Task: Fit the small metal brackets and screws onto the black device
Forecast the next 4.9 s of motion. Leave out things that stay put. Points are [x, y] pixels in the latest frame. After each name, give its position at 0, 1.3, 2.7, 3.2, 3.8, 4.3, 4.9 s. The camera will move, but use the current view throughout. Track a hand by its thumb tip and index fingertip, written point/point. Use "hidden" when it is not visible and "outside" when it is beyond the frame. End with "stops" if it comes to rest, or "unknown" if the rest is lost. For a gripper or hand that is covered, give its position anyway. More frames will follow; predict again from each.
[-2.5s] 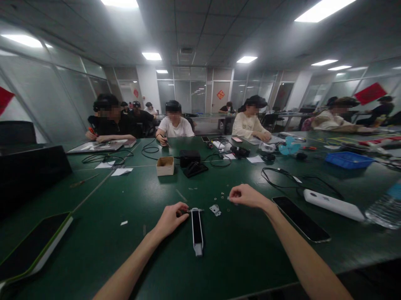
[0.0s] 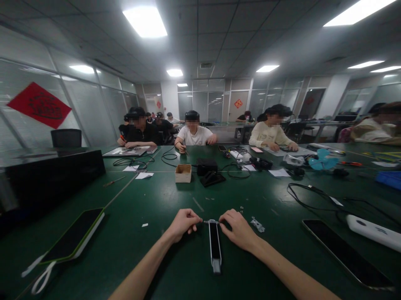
small metal hinge bracket: [256, 223] [256, 223] [256, 223] [256, 223] [256, 223] [234, 220] [214, 228]
left hand: [202, 218]/[199, 220] [206, 223]/[204, 222] [206, 224]/[208, 223] [208, 223]/[208, 223] [204, 224]/[205, 215] [202, 216]/[204, 212] [217, 232]/[214, 224]
right hand: [222, 223]/[220, 223] [222, 223]/[219, 224] [221, 224]/[219, 224] [220, 224]/[219, 223] [236, 215]/[238, 217] [236, 217]/[234, 216] [220, 229]/[216, 228]

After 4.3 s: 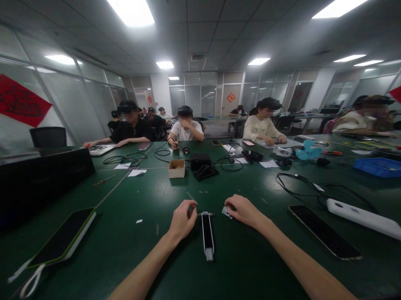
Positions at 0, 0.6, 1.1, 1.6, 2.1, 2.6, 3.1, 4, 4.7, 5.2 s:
small metal hinge bracket: [226, 211] [207, 220] [189, 218] [194, 218] stops
small metal hinge bracket: [229, 216] [229, 216] [229, 216] [229, 216] [229, 216] [229, 216] [229, 216] [244, 211] [216, 215] [216, 217]
left hand: [195, 209]/[197, 205] [209, 223]/[207, 216] [190, 210]/[193, 210] [194, 211]/[195, 211] [195, 211]/[195, 213] [195, 212]/[197, 212] [196, 218]/[200, 214] stops
right hand: [228, 208]/[226, 208] [212, 221]/[209, 219] [218, 213]/[216, 213] [216, 216]/[215, 217] [215, 215]/[214, 217] [215, 218]/[215, 220] [216, 219]/[216, 220] [243, 212]/[243, 211] [218, 214]/[215, 214] [216, 217]/[212, 215]

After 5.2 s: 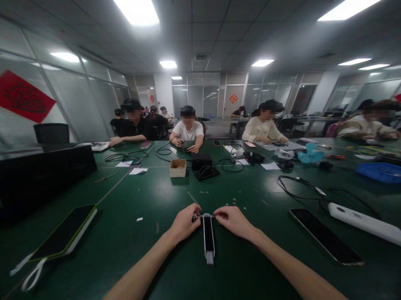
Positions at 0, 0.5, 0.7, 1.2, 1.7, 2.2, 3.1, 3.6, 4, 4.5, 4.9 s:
right hand: [217, 217]/[213, 215] [215, 217]/[213, 217] [215, 218]/[212, 215] [243, 200]/[241, 199] [235, 203]/[235, 204] [220, 216]/[218, 218] [218, 218]/[214, 215] [228, 203]/[225, 198] [233, 201]/[230, 202] [209, 217]/[206, 216] [210, 218]/[208, 216]

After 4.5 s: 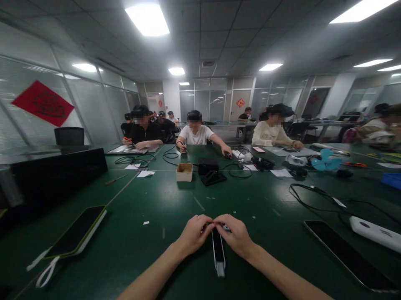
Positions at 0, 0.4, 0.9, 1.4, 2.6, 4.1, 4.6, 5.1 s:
left hand: [212, 225]/[214, 225] [212, 225]/[214, 223] [206, 221]/[209, 220] [202, 224]/[204, 223] [205, 226]/[208, 225] [206, 224]/[209, 222] stops
right hand: [217, 225]/[214, 224] [218, 225]/[216, 223] [221, 224]/[217, 220] [227, 222]/[224, 222] [226, 224]/[222, 224] [231, 219]/[228, 216] [263, 211]/[258, 208] [247, 216]/[246, 217]

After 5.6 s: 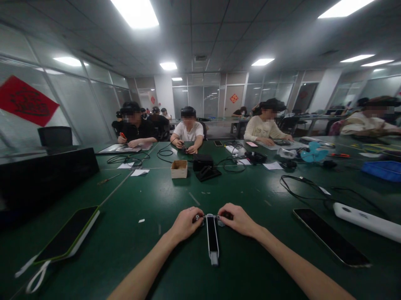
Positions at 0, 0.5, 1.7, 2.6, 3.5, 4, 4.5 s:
left hand: [202, 219]/[205, 217] [202, 219]/[205, 218] [202, 219]/[205, 218] [201, 219]/[204, 217] [211, 224]/[214, 220] [212, 223]/[213, 220] [203, 218]/[205, 216]
right hand: [221, 218]/[219, 217] [221, 218]/[219, 217] [223, 215]/[220, 216] [229, 210]/[222, 210] [214, 220]/[213, 220] stops

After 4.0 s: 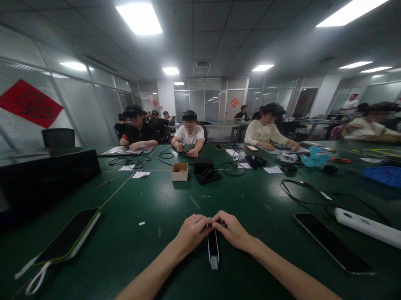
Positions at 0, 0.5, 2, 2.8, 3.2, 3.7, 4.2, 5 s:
left hand: [212, 227]/[214, 223] [203, 221]/[205, 219] [201, 222]/[203, 221] [201, 222]/[203, 218] stops

